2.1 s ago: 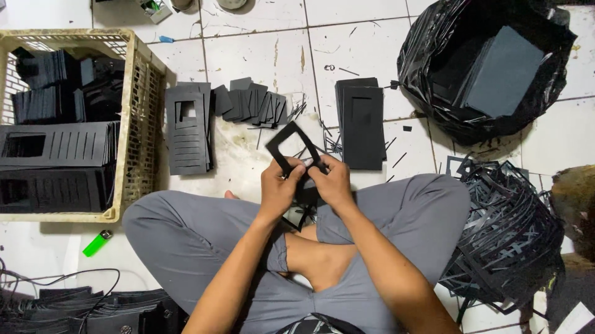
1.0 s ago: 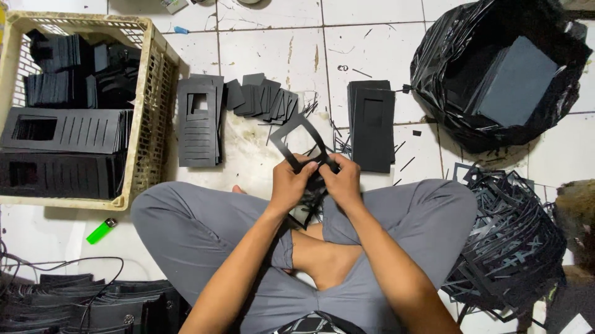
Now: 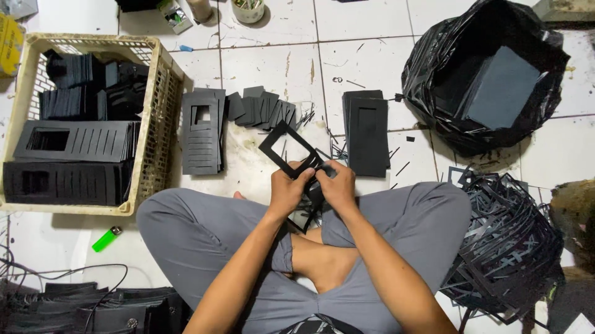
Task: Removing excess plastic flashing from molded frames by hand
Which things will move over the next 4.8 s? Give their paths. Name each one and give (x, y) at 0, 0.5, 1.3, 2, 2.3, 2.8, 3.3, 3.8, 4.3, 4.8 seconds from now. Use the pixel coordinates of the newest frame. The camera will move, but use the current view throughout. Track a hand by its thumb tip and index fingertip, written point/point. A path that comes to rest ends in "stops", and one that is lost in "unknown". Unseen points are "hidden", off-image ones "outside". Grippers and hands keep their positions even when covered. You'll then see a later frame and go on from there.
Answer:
left hand: (312, 173)/(311, 172) (311, 166)/(305, 169) (305, 158)/(302, 162) (316, 170)/(310, 178) (312, 167)/(308, 176) (316, 169)/(307, 167) (310, 166)/(306, 165) (291, 160)/(300, 167) (289, 156)/(298, 161) (296, 157)/(303, 163)
right hand: (321, 171)/(320, 169) (315, 168)/(317, 166) (319, 168)/(318, 165) (318, 170)/(319, 171) (316, 167)/(318, 169) (318, 168)/(319, 170) (322, 169)/(320, 163) (319, 168)/(323, 153) (311, 169)/(315, 144) (312, 167)/(311, 168)

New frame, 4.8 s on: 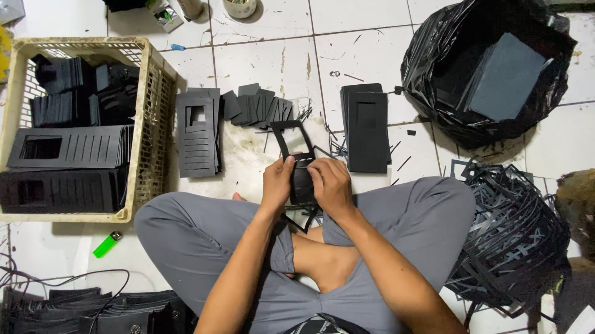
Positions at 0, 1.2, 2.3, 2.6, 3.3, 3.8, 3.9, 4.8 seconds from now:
black slotted panel with window: (299, 164) (298, 159) (304, 158) (304, 154) (302, 161) (299, 153) (298, 153) (283, 146)
left hand: (292, 156)/(300, 162) (293, 158)/(293, 153) (301, 167)/(293, 151) (301, 163)/(297, 150) (292, 161)/(294, 156) (286, 154)/(287, 146) (287, 155)/(287, 146) (274, 149)/(269, 135)
right hand: (308, 166)/(307, 167) (308, 166)/(306, 161) (316, 169)/(315, 162) (315, 167)/(314, 160) (320, 160)/(318, 161) (328, 157)/(319, 157) (329, 157)/(320, 153) (336, 159)/(325, 155)

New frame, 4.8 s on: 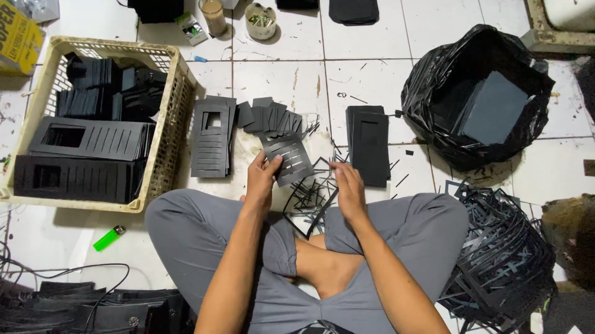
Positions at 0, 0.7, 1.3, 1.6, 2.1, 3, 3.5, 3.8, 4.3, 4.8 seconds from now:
black slotted panel with window: (286, 157) (238, 157) (211, 133) (211, 141) stops
black slotted panel with window: (371, 148) (371, 148) (371, 148) (371, 148) (369, 147) (328, 168) (308, 183) (304, 188) (306, 191) (305, 195)
left hand: (281, 157)/(276, 145) (223, 153)/(214, 141) (226, 150)/(210, 137) (298, 166)/(296, 156) (297, 186)/(300, 175) (313, 157)/(306, 156) (302, 158)/(311, 161) (319, 173)/(315, 173) (324, 174)/(317, 176) (316, 170)/(316, 171)
right hand: (338, 169)/(327, 166) (255, 164)/(260, 140) (327, 174)/(320, 165) (376, 173)/(384, 167) (376, 170)/(388, 159) (362, 166)/(354, 163) (333, 172)/(336, 164) (330, 176)/(334, 166) (328, 176)/(331, 178) (346, 164)/(343, 168)

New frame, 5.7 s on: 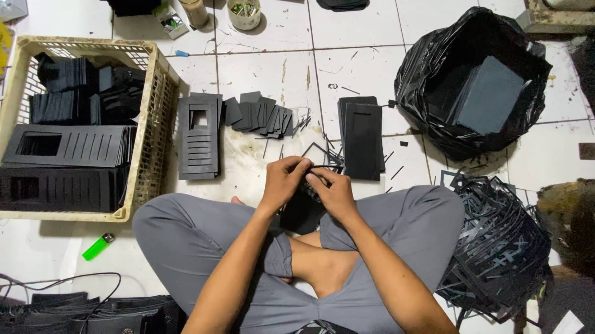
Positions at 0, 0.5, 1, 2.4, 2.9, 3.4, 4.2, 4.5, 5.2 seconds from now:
black slotted panel with window: (302, 199) (303, 203) (318, 196) (285, 152) (265, 148) (263, 152) (251, 152) (270, 147) (295, 156)
left hand: (308, 161)/(311, 164) (293, 153)/(296, 161) (317, 185)/(318, 173) (297, 163)/(291, 167) (278, 150)/(271, 149) (273, 154)/(268, 153) (253, 146)/(248, 147) (275, 149)/(268, 146) (309, 166)/(300, 162)
right hand: (308, 178)/(307, 176) (307, 179)/(303, 180) (339, 163)/(334, 166) (314, 182)/(305, 174) (304, 186)/(294, 183) (291, 196)/(288, 202) (291, 225)/(292, 229) (296, 184)/(297, 186) (308, 169)/(307, 172)

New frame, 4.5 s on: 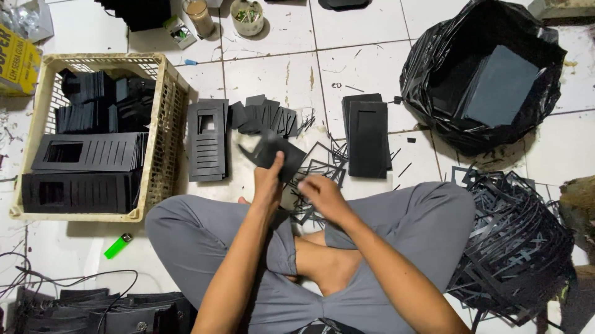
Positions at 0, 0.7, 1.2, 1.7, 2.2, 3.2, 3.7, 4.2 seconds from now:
black slotted panel with window: (274, 152) (297, 160) (298, 159) (297, 162) (299, 161) (301, 162) (302, 162) (308, 166)
left hand: (279, 153)/(273, 151) (311, 168)/(303, 165) (315, 173)/(307, 169) (312, 168)/(305, 171) (313, 175)/(307, 174) (308, 167)/(306, 169) stops
right hand: (300, 186)/(301, 189) (311, 171)/(310, 174) (316, 174)/(318, 179) (313, 176)/(311, 178) (316, 177)/(313, 178) (315, 176)/(314, 172) stops

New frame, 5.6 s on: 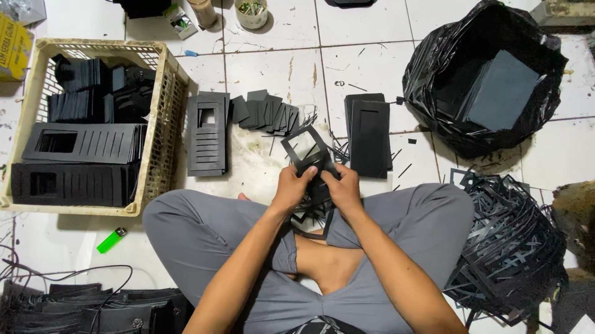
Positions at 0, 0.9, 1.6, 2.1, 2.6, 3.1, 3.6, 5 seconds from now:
black slotted panel with window: (312, 164) (312, 164) (314, 173) (315, 171) (315, 167) (311, 164) (312, 165) (311, 182)
left hand: (316, 171)/(313, 179) (312, 164)/(310, 166) (316, 170)/(314, 173) (310, 160)/(310, 160) (316, 168)/(314, 168) (306, 160)/(305, 158) (314, 169)/(309, 167) (315, 180)/(307, 176)
right hand: (322, 174)/(320, 172) (319, 171)/(319, 165) (324, 171)/(322, 171) (324, 171)/(322, 167) (322, 171)/(321, 169) (327, 167)/(327, 163) (324, 173)/(326, 162) (320, 183)/(316, 187)

